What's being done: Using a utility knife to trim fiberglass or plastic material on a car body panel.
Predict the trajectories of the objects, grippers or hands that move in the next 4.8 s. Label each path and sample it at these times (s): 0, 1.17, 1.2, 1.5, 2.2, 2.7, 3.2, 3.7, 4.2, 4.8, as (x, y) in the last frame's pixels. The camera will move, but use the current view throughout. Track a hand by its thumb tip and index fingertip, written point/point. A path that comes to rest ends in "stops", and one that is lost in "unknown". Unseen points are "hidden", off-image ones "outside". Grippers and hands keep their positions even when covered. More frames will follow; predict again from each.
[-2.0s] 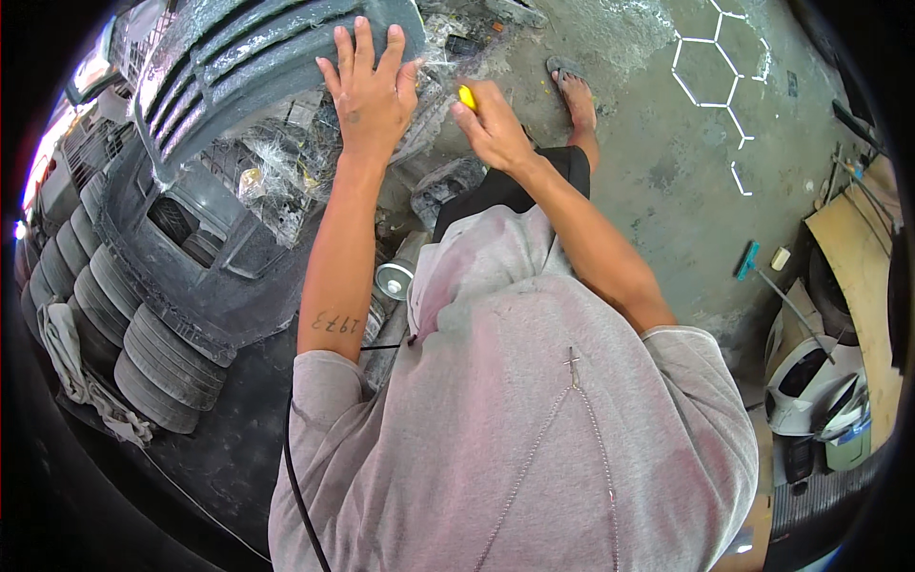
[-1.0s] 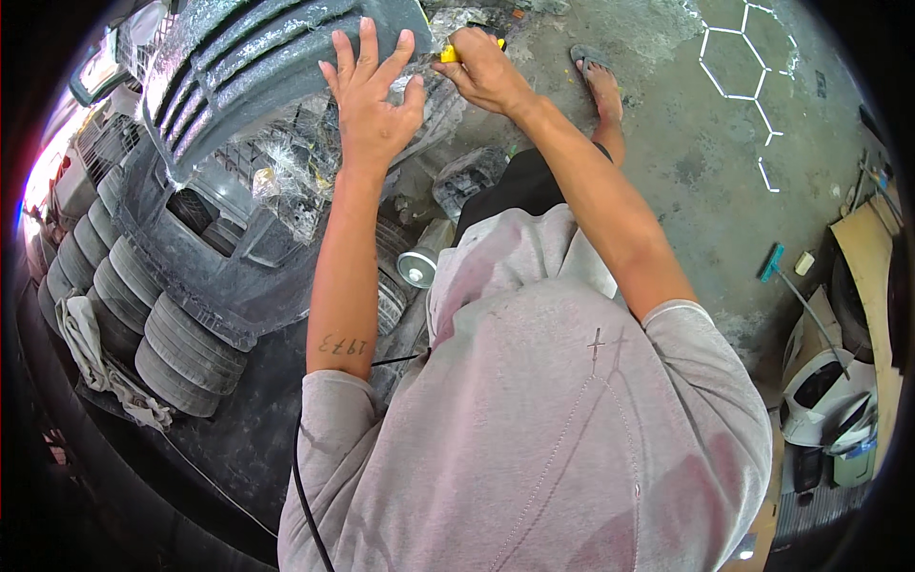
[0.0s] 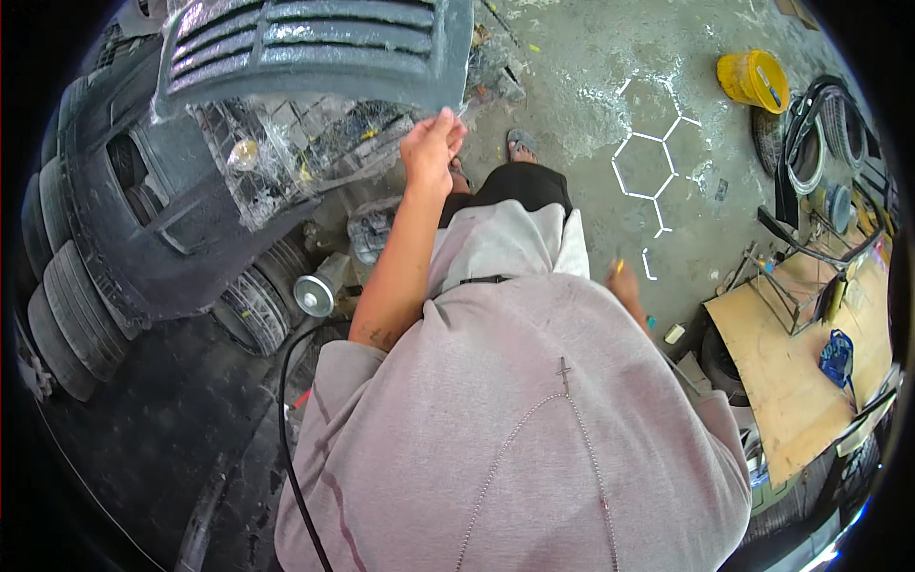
yellow utility knife: (619, 269) (643, 240) (642, 241) (630, 271) (641, 248) (643, 248) (666, 208) (658, 163) (614, 151) (585, 168)
left hand: (449, 112)/(449, 118) (426, 106)/(435, 115) (425, 105)/(434, 116) (423, 102)/(432, 111) (448, 103)/(444, 109) (373, 207)/(365, 203) (327, 242)/(329, 244) (297, 118)/(261, 115) (217, 83)/(218, 82) (214, 91)/(212, 87)
right hand: (609, 260)/(610, 272) (640, 222)/(636, 223) (638, 220)/(634, 221) (625, 251)/(621, 253) (636, 227)/(632, 229) (636, 234)/(634, 232) (660, 218)/(659, 212) (653, 153)/(656, 144) (606, 140)/(613, 132) (577, 152)/(591, 140)

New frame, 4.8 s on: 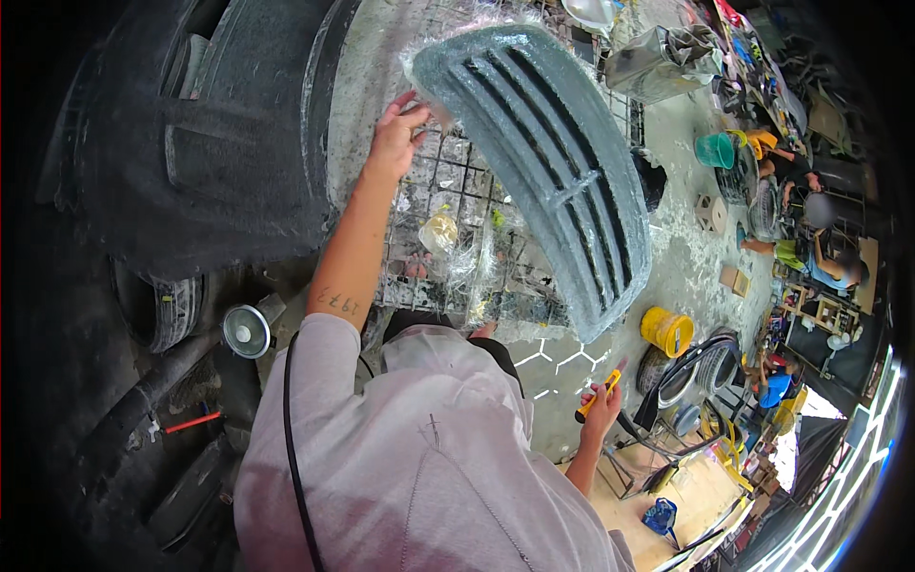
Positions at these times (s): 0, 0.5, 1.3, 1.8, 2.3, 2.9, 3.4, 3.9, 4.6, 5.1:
yellow utility knife: (600, 393) (602, 290) (455, 74) (454, 73) (445, 77) (433, 82) (448, 97) (427, 79) (444, 92) (463, 118)
left hand: (424, 107)/(415, 93) (400, 72)/(399, 70) (407, 61)/(409, 65) (387, 51)/(390, 54) (407, 47)/(405, 49) (430, 44)/(431, 47) (430, 48)/(430, 49) (402, 53)/(402, 48) (452, 44)/(448, 44) (436, 46)/(434, 44)
right hand: (604, 385)/(608, 378) (596, 298)/(610, 273) (441, 80)/(434, 64) (470, 83)/(459, 80) (432, 80)/(434, 83) (462, 90)/(450, 86) (487, 111)/(451, 94) (444, 80)/(449, 84) (461, 96)/(459, 90) (474, 120)/(470, 109)

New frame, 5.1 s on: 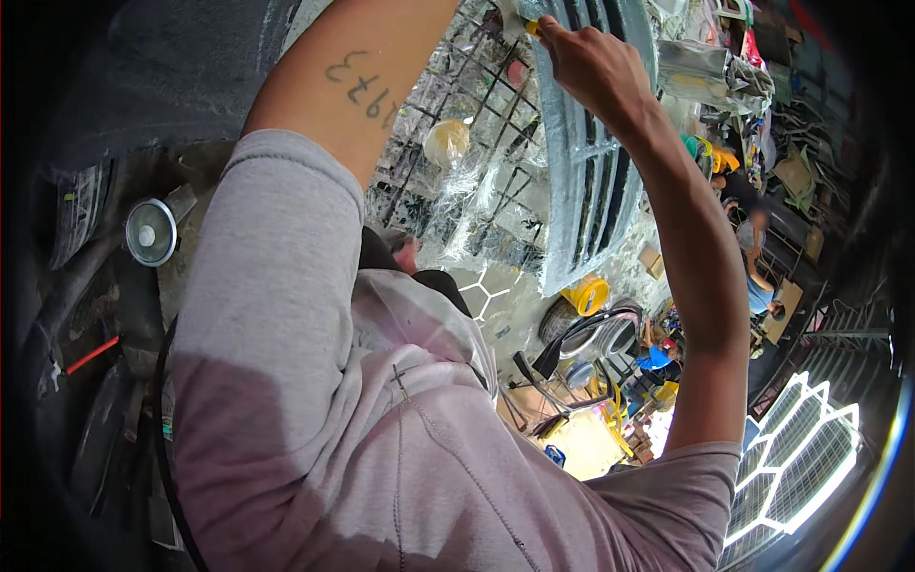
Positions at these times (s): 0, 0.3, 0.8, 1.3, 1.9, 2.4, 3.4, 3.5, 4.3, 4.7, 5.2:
yellow utility knife: (533, 29) (539, 80) (548, 166) (561, 141) (553, 173) (552, 228) (542, 251) (543, 251) (519, 339) (461, 367) (556, 274)
left hand: outside outside outside outside (548, 31)/(531, 39) (537, 17)/(523, 27) (550, 91)/(535, 73) (554, 86)/(536, 67) (462, 9)/outside (463, 44)/(469, 2) (534, 175)/(520, 169)
right hand: (549, 37)/(544, 23) (561, 96)/(555, 83) (573, 188)/(562, 167) (564, 161)/(571, 142) (561, 193)/(560, 174) (565, 258)/(564, 225) (549, 273)/(548, 248) (551, 274)/(549, 249) (516, 340)/(519, 334) (459, 367)/(457, 362) (558, 295)/(560, 274)

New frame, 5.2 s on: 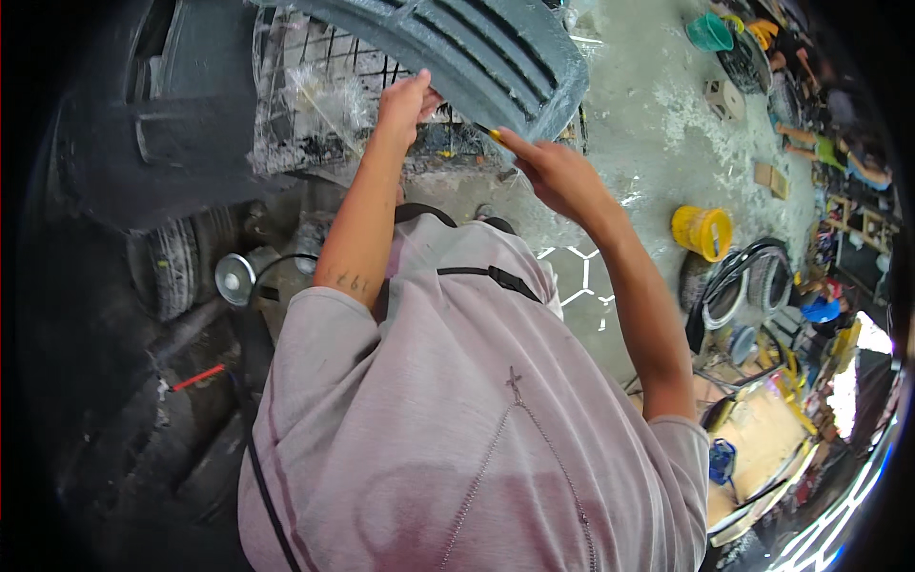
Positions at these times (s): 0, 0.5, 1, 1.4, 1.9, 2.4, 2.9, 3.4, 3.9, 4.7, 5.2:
yellow utility knife: (496, 136) (466, 109) (504, 132) (503, 139) (527, 167) (593, 285) (585, 348) (524, 162) (518, 167) (629, 320) (522, 352)
left hand: (430, 73)/(433, 82) (441, 59)/(443, 74) (447, 59)/(449, 76) (446, 65)/(447, 76) (451, 70)/(450, 91) (455, 137)/(445, 137) (501, 177)/(496, 174) (506, 176)/(496, 177) (504, 168)/(500, 174) (328, 132)/(314, 125) (325, 114)/(327, 100)
right hand: (525, 162)/(501, 133) (506, 128)/(468, 108) (545, 158)/(507, 131) (527, 145)/(501, 129) (562, 200)/(535, 167) (591, 292)/(595, 275) (578, 349)/(587, 340) (549, 178)/(526, 162) (541, 177)/(524, 169) (623, 321)/(621, 326) (519, 356)/(527, 345)

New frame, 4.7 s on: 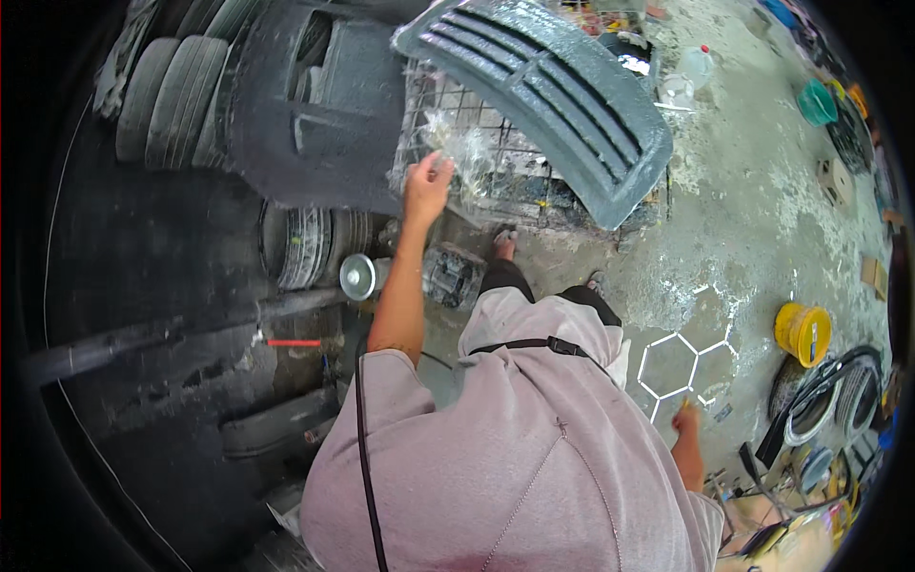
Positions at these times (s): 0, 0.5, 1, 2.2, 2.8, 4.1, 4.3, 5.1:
yellow utility knife: (688, 403) (577, 406) (565, 392) (616, 371) (641, 306) (443, 380) (445, 368) (492, 308)
left hand: (449, 163)/(438, 154) (449, 147)/(453, 135) (467, 157)/(473, 133) (329, 272)/(336, 280) (361, 312)/(365, 318) (369, 132)/(369, 139) (364, 126)/(365, 130) (390, 2)/(396, 4)
right hand: (682, 403)/(679, 408) (573, 409)/(584, 401) (558, 391)/(570, 382) (616, 373)/(616, 374) (638, 308)/(643, 306) (447, 377)/(445, 376) (452, 369)/(442, 368) (483, 309)/(488, 309)

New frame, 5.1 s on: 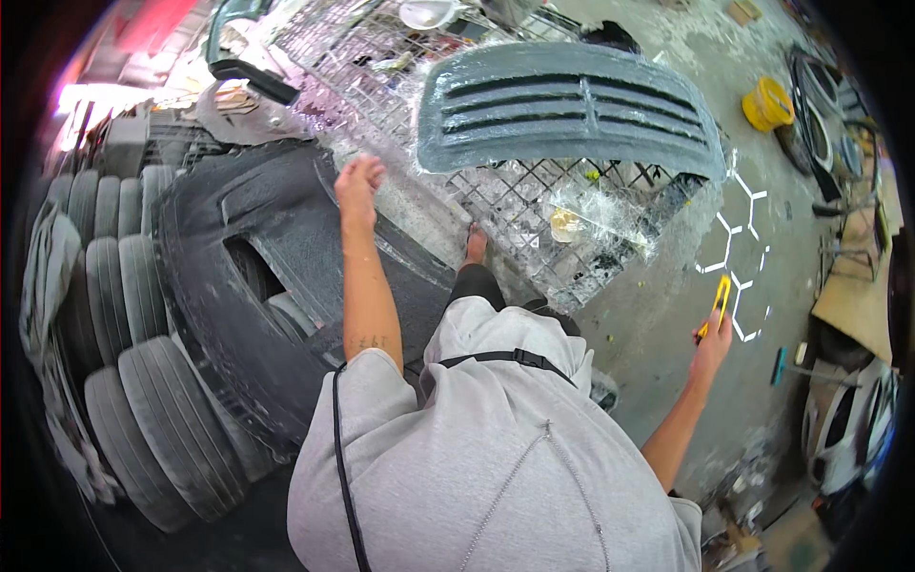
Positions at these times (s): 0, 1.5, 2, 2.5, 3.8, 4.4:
yellow utility knife: (716, 305) (449, 75) (454, 71) (447, 78) (439, 81) (439, 85)
left hand: (364, 157)/(367, 156) (447, 76)/(448, 82) (489, 59)/(483, 66) (504, 79)/(496, 75) (481, 72)/(476, 72) (483, 70)/(481, 70)
right hand: (716, 311)/(711, 309) (450, 77)/(460, 74) (455, 74)/(466, 74) (447, 86)/(457, 85) (443, 91)/(445, 82) (443, 98)/(448, 84)

